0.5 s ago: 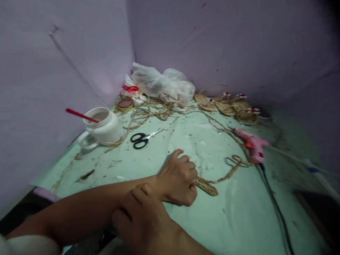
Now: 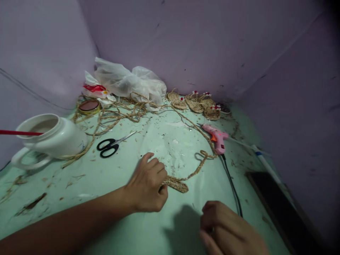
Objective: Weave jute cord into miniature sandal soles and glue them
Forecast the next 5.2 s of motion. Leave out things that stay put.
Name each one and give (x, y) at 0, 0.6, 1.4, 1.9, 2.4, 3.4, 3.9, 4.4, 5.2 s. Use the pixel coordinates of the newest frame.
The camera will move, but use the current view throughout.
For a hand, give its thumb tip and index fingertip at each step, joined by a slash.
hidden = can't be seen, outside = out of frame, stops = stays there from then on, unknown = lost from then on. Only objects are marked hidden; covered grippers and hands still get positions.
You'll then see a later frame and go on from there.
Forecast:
braided jute sole with trailing cord: (174, 184) (171, 175) (180, 204) (162, 163) (162, 159) (164, 171) (165, 173) (167, 176) (164, 172)
pink hot glue gun: (216, 137) (216, 137) (216, 137) (216, 137) (214, 146) (206, 173) (205, 172) (202, 172) (206, 171)
left hand: (165, 184)/(163, 184) (163, 176)/(164, 175) (164, 198)/(173, 195) (155, 166)/(158, 166) (152, 163)/(155, 163) (152, 168)/(159, 166) (153, 169)/(159, 167) (155, 171)/(161, 169) (153, 167)/(158, 163)
right hand: (203, 224)/(208, 247) (218, 174)/(208, 166) (178, 164)/(179, 171) (195, 161)/(191, 157) unknown

